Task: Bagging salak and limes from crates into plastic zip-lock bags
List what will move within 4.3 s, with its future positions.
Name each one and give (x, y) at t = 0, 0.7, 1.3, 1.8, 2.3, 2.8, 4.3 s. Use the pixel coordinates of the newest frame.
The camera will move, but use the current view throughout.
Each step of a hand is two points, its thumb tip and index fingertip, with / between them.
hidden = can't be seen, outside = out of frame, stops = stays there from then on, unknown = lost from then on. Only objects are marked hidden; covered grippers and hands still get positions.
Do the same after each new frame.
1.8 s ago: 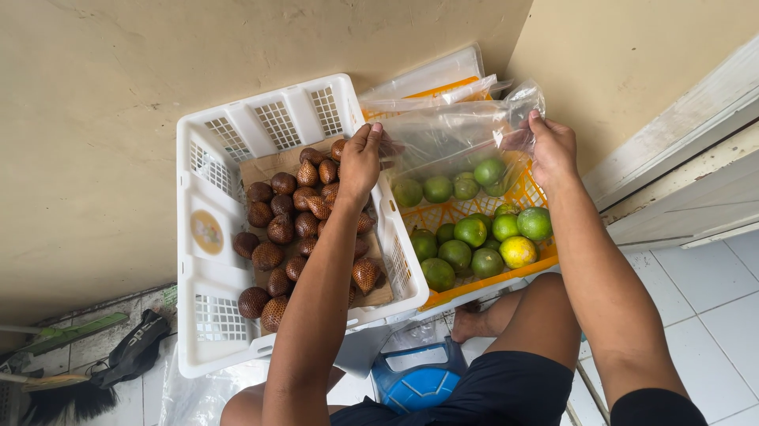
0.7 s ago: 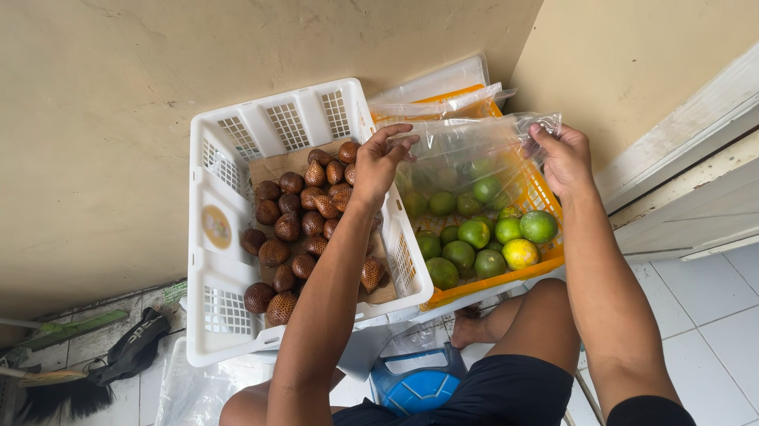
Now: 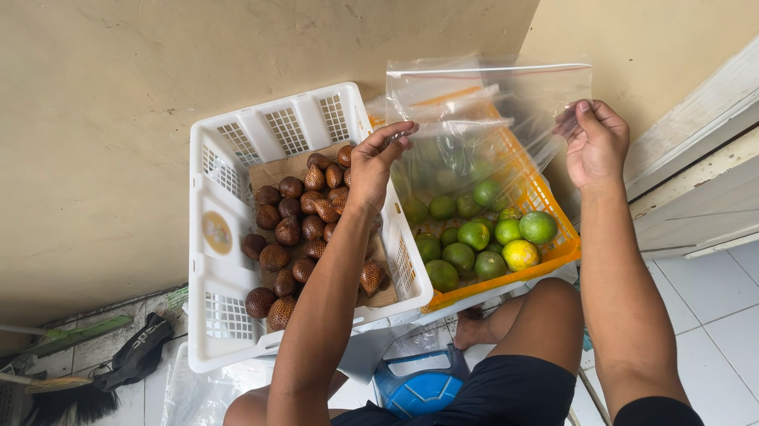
clear zip-lock bag of limes: (474, 144) (476, 149) (477, 137) (471, 158) (456, 143) (464, 163) (457, 167)
left hand: (407, 141)/(410, 126) (385, 124)/(388, 108) (403, 145)/(403, 142) (401, 166)/(404, 164) (386, 145)/(390, 153) (386, 130)/(391, 138) (382, 146)/(380, 148)
right hand: (579, 104)/(575, 110) (592, 89)/(592, 90) (595, 71)/(592, 79) (528, 184)/(524, 163) (532, 150)/(527, 147) (567, 114)/(550, 119) (549, 116)/(535, 136)

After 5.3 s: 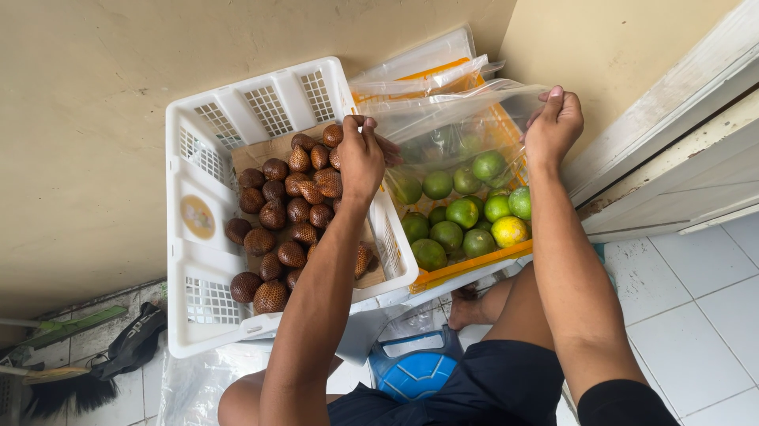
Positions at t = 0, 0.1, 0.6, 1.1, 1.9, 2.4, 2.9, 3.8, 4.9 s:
clear zip-lock bag of limes: (452, 146) (452, 145) (451, 148) (453, 131) (451, 131) (458, 129) (460, 124) (456, 128) (443, 128)
left hand: (368, 122)/(375, 126) (368, 126)/(369, 126) (379, 136)/(373, 118) (377, 116)/(356, 96) (379, 114)/(363, 106) (382, 122)/(358, 96) (371, 112)/(386, 109) (359, 97)/(372, 96) (342, 99)/(353, 95)
right hand: (561, 90)/(542, 97) (553, 93)/(535, 100) (537, 104)/(528, 105) (557, 88)/(563, 80) (551, 80)/(548, 82) (574, 87)/(566, 92) (561, 77)/(564, 73) (597, 56)/(589, 62) (556, 81)/(602, 40)

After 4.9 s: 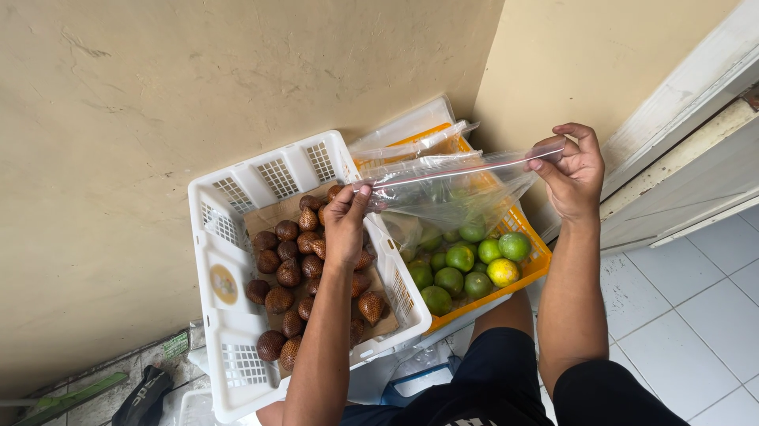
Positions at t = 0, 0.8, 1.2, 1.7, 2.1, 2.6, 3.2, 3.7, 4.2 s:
left hand: (367, 187)/(375, 181) (371, 189)/(377, 181) (373, 189)/(380, 182) (377, 191)/(384, 185) (378, 193)/(386, 187) stops
right hand: (531, 160)/(561, 131) (535, 159)/(560, 130) (539, 156)/(566, 129) (528, 167)/(523, 124) (526, 166)/(521, 122) (507, 170)/(504, 132) (487, 177)/(466, 139) (489, 178)/(470, 139) (467, 189)/(449, 146)

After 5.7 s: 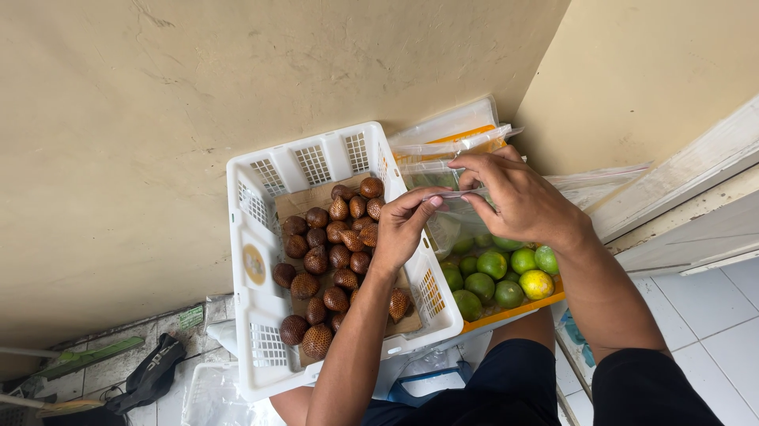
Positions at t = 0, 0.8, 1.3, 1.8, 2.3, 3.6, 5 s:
clear zip-lock bag of limes: (472, 218) (513, 208) (514, 192) (501, 193) (503, 180) (487, 208) (512, 197)
left hand: (442, 198)/(449, 193) (458, 210)/(457, 200) (461, 174)/(471, 182) (448, 231)/(440, 219) (447, 200)/(451, 214) (435, 194)/(436, 191) (433, 167)/(436, 170)
right hand: (467, 195)/(451, 164) (612, 195)/(619, 167) (604, 153)/(607, 150) (554, 213)/(549, 186) (555, 191)/(546, 190) (551, 198)/(548, 194) (617, 163)/(619, 160)

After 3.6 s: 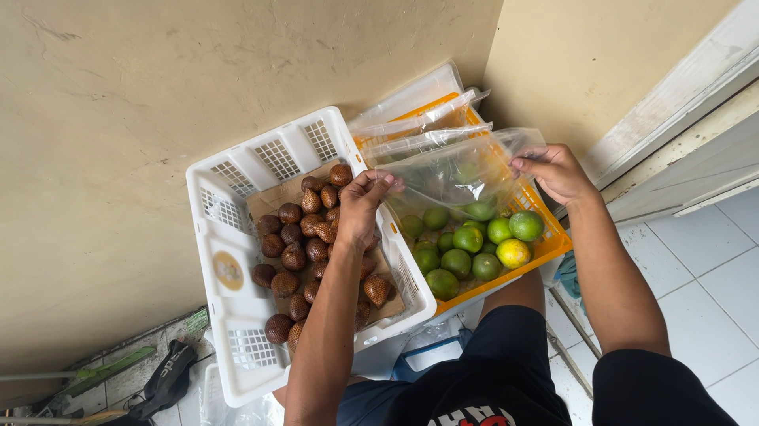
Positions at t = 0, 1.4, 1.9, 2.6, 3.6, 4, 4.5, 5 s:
clear zip-lock bag of limes: (448, 183) (462, 173) (466, 172) (466, 178) (449, 196) (469, 198) (473, 192) (474, 184)
left hand: (391, 177)/(393, 173) (374, 154)/(377, 156) (366, 151)/(371, 152) (375, 157)/(382, 153) (400, 167)/(395, 150) (462, 165)/(445, 171) (452, 154)/(437, 162) (450, 154)/(423, 163)
right hand: (515, 163)/(512, 160) (570, 121)/(572, 118) (583, 114)/(599, 115) (578, 125)/(579, 124) (477, 165)/(472, 160) (473, 164)/(474, 161) (518, 141)/(508, 144) (555, 137)/(531, 130)

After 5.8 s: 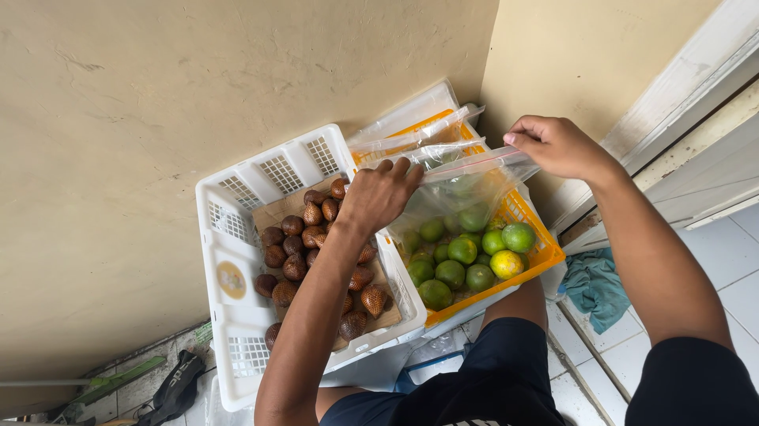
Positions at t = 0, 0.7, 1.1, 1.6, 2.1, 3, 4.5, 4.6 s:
clear zip-lock bag of limes: (453, 200) (448, 200) (442, 199) (449, 208) (450, 202) (442, 219) stops
left hand: (414, 183)/(412, 175) (401, 180)/(400, 180) (395, 180)/(390, 184) (461, 184)/(448, 181) (432, 185)/(427, 186) (407, 197)/(416, 198) (421, 208)/(418, 199) (423, 207)/(417, 199)
right hand: (511, 139)/(507, 142) (510, 154)/(488, 144) (477, 148)/(472, 146) (480, 182)/(473, 151) (499, 149)/(492, 161) (473, 199)/(462, 178) (469, 183)/(455, 180) (466, 207)/(454, 184)

